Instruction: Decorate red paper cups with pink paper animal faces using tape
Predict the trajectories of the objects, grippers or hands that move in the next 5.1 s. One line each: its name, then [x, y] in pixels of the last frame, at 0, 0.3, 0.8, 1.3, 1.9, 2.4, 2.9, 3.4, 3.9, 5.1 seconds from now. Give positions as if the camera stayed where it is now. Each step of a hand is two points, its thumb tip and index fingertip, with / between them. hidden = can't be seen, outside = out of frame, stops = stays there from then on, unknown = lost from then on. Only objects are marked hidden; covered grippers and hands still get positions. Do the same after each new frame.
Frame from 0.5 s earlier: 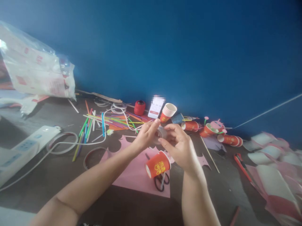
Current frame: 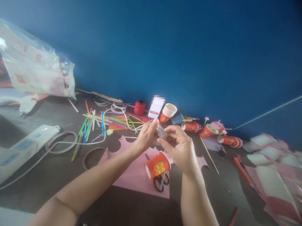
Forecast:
small clear tape roll: [160, 132] [167, 130] [171, 137] [171, 137] [170, 136] [171, 135] [171, 135] [171, 137] stops
left hand: [157, 119]/[159, 133] [163, 124]/[165, 132] [167, 136]/[169, 140] [165, 136]/[167, 140] stops
right hand: [159, 140]/[164, 133] [169, 135]/[172, 127] [171, 140]/[167, 135] [171, 139]/[167, 134] [170, 138]/[167, 133] [170, 137]/[167, 132] [169, 138]/[167, 132] [171, 139]/[170, 133] stops

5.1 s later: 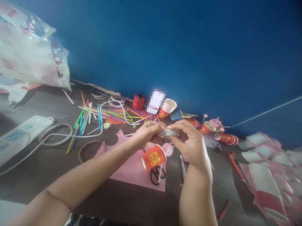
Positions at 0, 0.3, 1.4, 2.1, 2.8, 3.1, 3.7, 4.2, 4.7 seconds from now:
small clear tape roll: [169, 133] [169, 133] [170, 131] [170, 131] [166, 125] [162, 135] [156, 139] stops
left hand: [163, 132]/[166, 133] [164, 131]/[167, 134] [163, 136]/[169, 134] [165, 136]/[168, 135] [169, 134]/[165, 127] [163, 142]/[161, 139] [158, 147]/[154, 143] stops
right hand: [169, 136]/[168, 129] [169, 135]/[168, 129] [169, 133]/[170, 128] [168, 134]/[169, 128] [174, 133]/[172, 128] [173, 140]/[169, 142] [166, 146]/[165, 146] [165, 145]/[163, 148] [165, 148]/[165, 151]

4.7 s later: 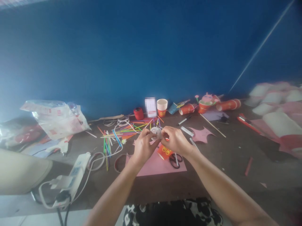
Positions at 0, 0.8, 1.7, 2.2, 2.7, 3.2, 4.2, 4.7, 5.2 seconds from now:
small clear tape roll: [156, 133] [155, 136] [153, 135] [153, 136] [154, 140] [153, 140] [157, 133] [153, 135] [152, 136]
left hand: [159, 139]/[157, 137] [159, 139]/[156, 138] [156, 138]/[154, 138] [157, 138]/[154, 138] [156, 144]/[154, 143] [156, 144]/[152, 143] [159, 137]/[155, 137] [157, 138]/[154, 134] [153, 136]/[153, 134]
right hand: [165, 137]/[165, 139] [163, 134]/[162, 136] [161, 135]/[159, 131] [159, 135]/[158, 136] [159, 136]/[158, 140] [162, 140]/[161, 143] [169, 134]/[168, 136] [158, 131]/[160, 135] [155, 130]/[154, 134]

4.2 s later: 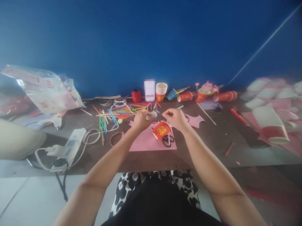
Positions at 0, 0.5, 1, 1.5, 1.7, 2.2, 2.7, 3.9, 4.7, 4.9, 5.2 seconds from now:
small clear tape roll: [153, 115] [149, 117] [148, 117] [149, 120] [150, 120] [142, 120] [140, 120] [140, 122] [144, 125] [144, 124] [150, 126]
red paper cup with pink animal face: [161, 130] [161, 130] [161, 130] [161, 130] [161, 130] [161, 130] [161, 130] [166, 102] [167, 105] stops
left hand: [155, 119]/[151, 118] [152, 120]/[150, 116] [149, 117]/[149, 115] [146, 115]/[148, 115] [147, 115]/[149, 116] [142, 115]/[141, 115] [137, 115]/[136, 114] [138, 117]/[136, 118] [143, 120]/[142, 121] [144, 120]/[143, 121] [146, 121]/[145, 123]
right hand: [164, 115]/[163, 117] [154, 113]/[155, 116] [151, 111]/[150, 114] [149, 108]/[148, 113] [151, 106]/[149, 112] [188, 129]/[189, 129] [188, 136]/[186, 136] [172, 106]/[171, 106] [168, 142]/[170, 139] [167, 141]/[169, 139] [169, 139]/[171, 137]

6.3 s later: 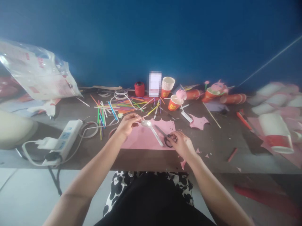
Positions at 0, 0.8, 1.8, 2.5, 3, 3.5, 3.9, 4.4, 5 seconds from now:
black-handled scissors: [166, 136] [168, 134] [159, 127] [153, 122] [161, 119] [170, 124] stops
small pink paper oval: [172, 127] [172, 127] hidden hidden hidden hidden [167, 133] [170, 128] [165, 126]
left hand: [141, 118]/[139, 119] [142, 118]/[139, 120] [149, 124]/[148, 122] [143, 119]/[144, 117] [142, 109]/[141, 109] [159, 126]/[156, 127] [159, 127]/[155, 128] [159, 126]/[157, 127] [162, 125]/[159, 126]
right hand: [170, 139]/[170, 136] [171, 139]/[172, 139] [164, 132]/[165, 125] [158, 125]/[160, 121] [163, 122]/[166, 119] [174, 128]/[176, 123] [166, 136]/[166, 135] [167, 127]/[169, 129] [166, 126]/[169, 128]

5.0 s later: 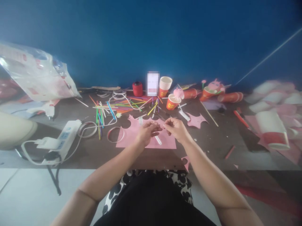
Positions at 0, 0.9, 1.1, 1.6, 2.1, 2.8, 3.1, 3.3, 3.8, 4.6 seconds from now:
small pink paper oval: [161, 124] [163, 125] [163, 124] [168, 122] [174, 119] [175, 108] [179, 105] [179, 105] [178, 103] [178, 106]
left hand: [159, 123]/[156, 125] [161, 123]/[159, 124] [161, 123]/[158, 124] [164, 120]/[163, 121] [171, 116]/[171, 118] [173, 105]/[170, 108] [179, 102]/[177, 102] [180, 103]/[179, 103] [179, 101]/[178, 101] [179, 103]/[176, 104]
right hand: [162, 125]/[166, 126] [165, 124]/[168, 126] [165, 124]/[167, 125] [171, 122]/[171, 123] [178, 119]/[178, 122] [185, 109]/[184, 108] [180, 109]/[181, 106] [181, 108]/[180, 107] [181, 103]/[179, 101] [178, 105]/[176, 106]

